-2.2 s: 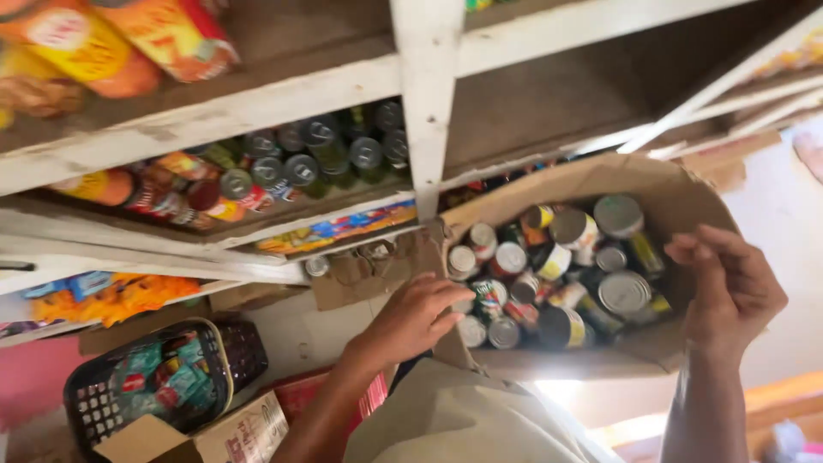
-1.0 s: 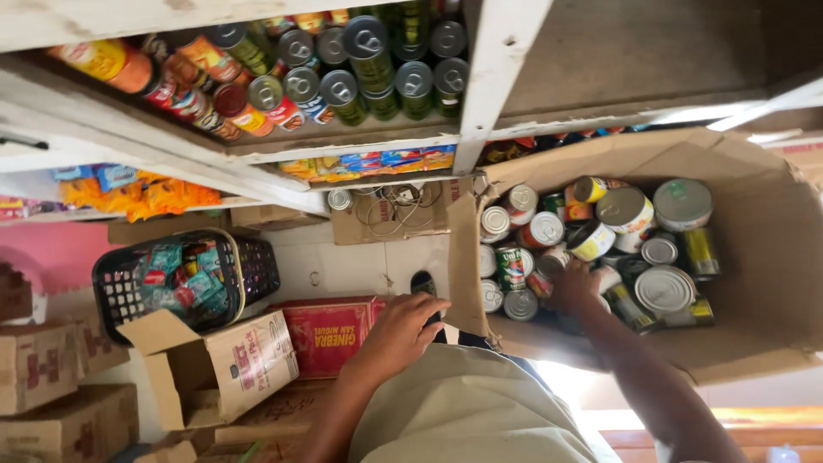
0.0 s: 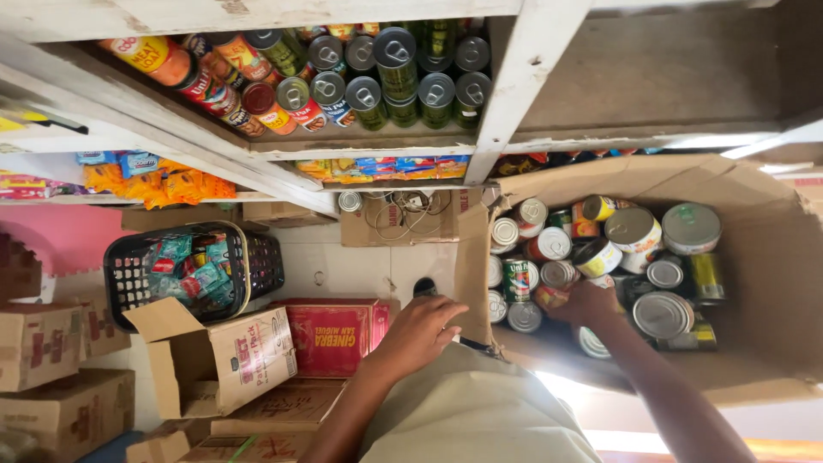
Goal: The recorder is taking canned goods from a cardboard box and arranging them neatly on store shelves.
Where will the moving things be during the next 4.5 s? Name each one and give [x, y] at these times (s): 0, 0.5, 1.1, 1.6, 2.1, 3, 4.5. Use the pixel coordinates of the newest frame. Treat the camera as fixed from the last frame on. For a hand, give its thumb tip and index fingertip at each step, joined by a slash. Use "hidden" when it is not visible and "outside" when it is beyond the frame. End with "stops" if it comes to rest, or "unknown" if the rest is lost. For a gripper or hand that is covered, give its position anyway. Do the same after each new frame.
orange Lucky 7 can: [552, 298] [551, 295] [495, 258] outside outside outside outside
left hand: [457, 331]/[464, 309] [470, 335]/[479, 312] [485, 261]/[460, 202] [375, 22]/outside outside outside [486, 197]/[544, 121]
right hand: [549, 313]/[571, 304] [563, 312]/[565, 286] [506, 285]/[514, 232] [388, 75]/outside outside outside [477, 222]/[476, 199]

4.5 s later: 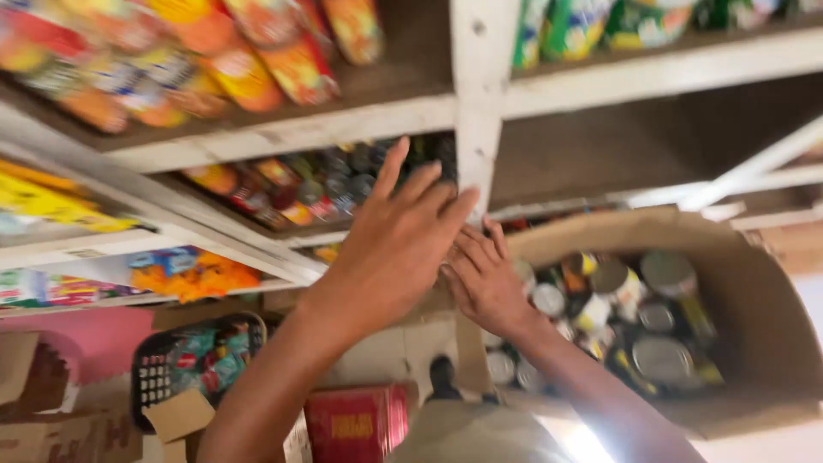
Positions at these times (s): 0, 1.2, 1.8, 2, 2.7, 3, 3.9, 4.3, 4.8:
orange and yellow CDO meat loaf can: hidden hidden hidden hidden [563, 282] [558, 302] [505, 294] [445, 282] [346, 82]
left hand: [443, 234]/[471, 185] [503, 362]/[513, 352] [504, 357]/[514, 344] [504, 355]/[514, 342] [508, 358]/[517, 347] [534, 350]/[525, 306] [476, 294]/[489, 288] [430, 269]/[428, 237] [368, 75]/outside
right hand: [457, 267]/[453, 248] [554, 292]/[558, 284] [557, 292]/[560, 288] [560, 298]/[560, 297] [580, 288]/[580, 280] [600, 310]/[602, 299] [573, 275]/[539, 265] [484, 294]/[474, 259] [345, 148]/[361, 90]

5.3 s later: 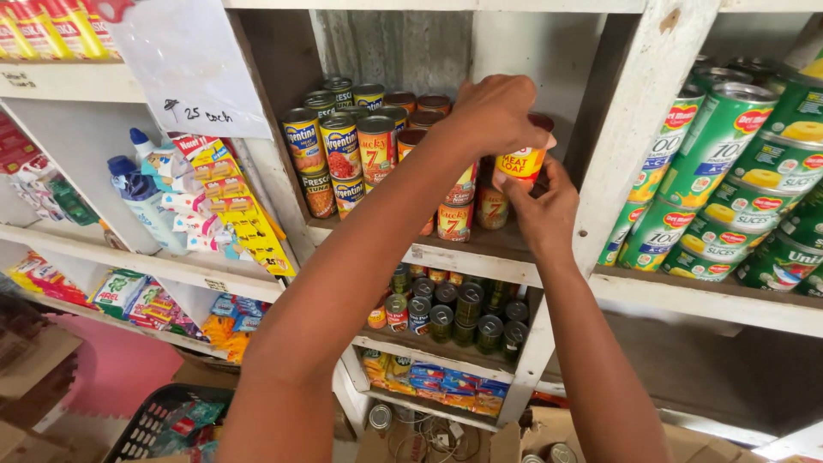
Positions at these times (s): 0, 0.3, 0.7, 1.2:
orange and yellow CDO meat loaf can: [522, 154] [520, 153] [514, 157] [509, 197]
left hand: [544, 146]/[521, 114] [536, 144]/[528, 110] [526, 142]/[526, 116] [522, 187]/[536, 151]
right hand: [500, 176]/[519, 158] [500, 171]/[520, 150] [495, 170]/[512, 154] [494, 211]/[519, 196]

